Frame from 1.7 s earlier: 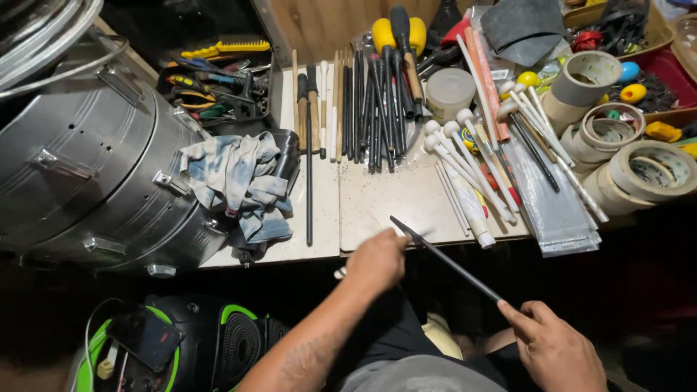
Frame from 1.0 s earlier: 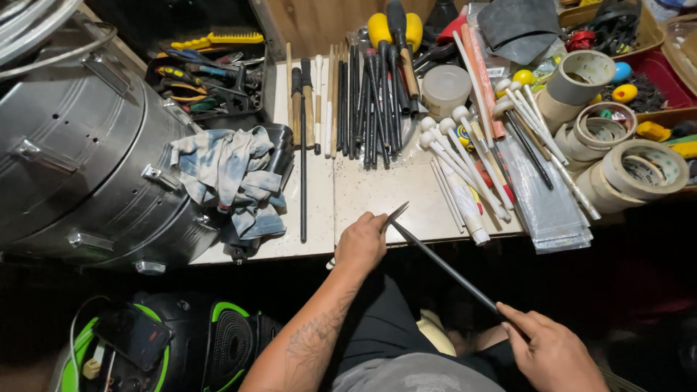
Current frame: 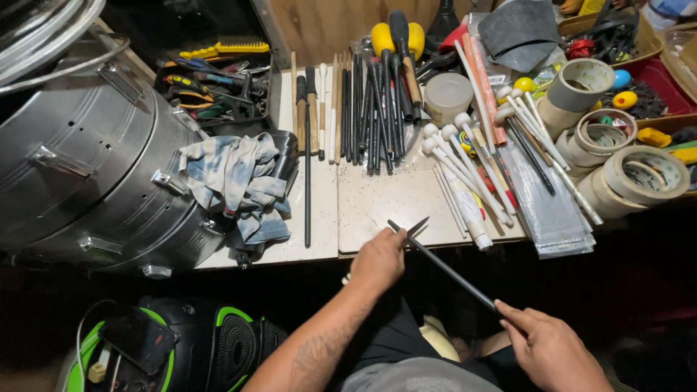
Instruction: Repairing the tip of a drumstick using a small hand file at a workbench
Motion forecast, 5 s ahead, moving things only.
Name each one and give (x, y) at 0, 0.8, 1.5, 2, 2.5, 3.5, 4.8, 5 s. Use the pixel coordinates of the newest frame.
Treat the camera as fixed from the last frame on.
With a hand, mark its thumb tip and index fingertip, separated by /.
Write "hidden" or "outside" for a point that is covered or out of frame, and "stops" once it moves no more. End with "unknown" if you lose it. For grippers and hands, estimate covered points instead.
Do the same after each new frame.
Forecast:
small metal hand file: (413, 230) (410, 228) (380, 216) (410, 231) (410, 229) (370, 208) (399, 221) (397, 217)
left hand: (394, 242)/(404, 226) (394, 243)/(401, 233) (370, 230)/(372, 219) (395, 244)/(402, 231) (396, 240)/(401, 230) (361, 226)/(368, 211) (388, 238)/(397, 229) (386, 246)/(399, 225)

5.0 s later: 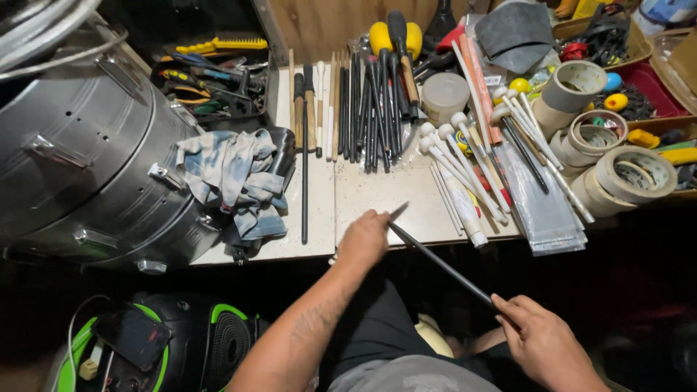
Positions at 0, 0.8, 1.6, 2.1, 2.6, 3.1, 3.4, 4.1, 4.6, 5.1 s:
small metal hand file: (394, 215) (387, 216) (393, 217) (405, 224) (386, 215) (399, 226) (393, 218) (412, 234) (390, 216) (397, 223)
left hand: (383, 243)/(396, 222) (379, 230)/(381, 219) (384, 241)/(396, 224) (389, 241)/(401, 227) (377, 229)/(378, 216) (386, 242)/(395, 232) (384, 242)/(396, 229) (389, 252)/(400, 233) (381, 229)/(382, 219) (386, 238)/(395, 232)

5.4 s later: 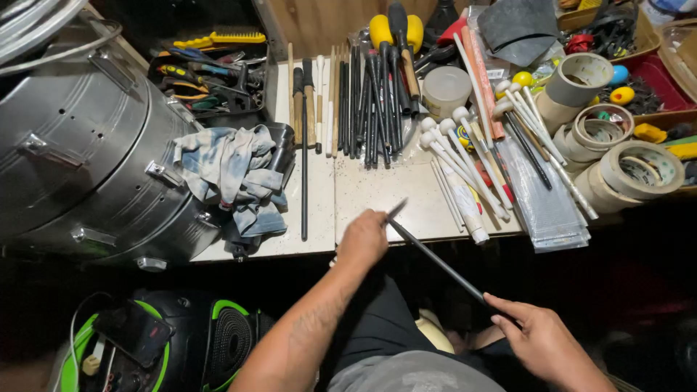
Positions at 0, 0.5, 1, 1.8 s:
black drumstick: (455, 275) (455, 274) (453, 271) (507, 268)
small metal hand file: (394, 211) (390, 209) (393, 215) (362, 222)
left hand: (382, 238)/(395, 227) (382, 231)/(387, 223) (376, 237)/(395, 221) (355, 256)/(359, 233)
right hand: (496, 319)/(486, 297) (496, 317)/(486, 295) (494, 316)/(485, 294) (547, 331)/(542, 303)

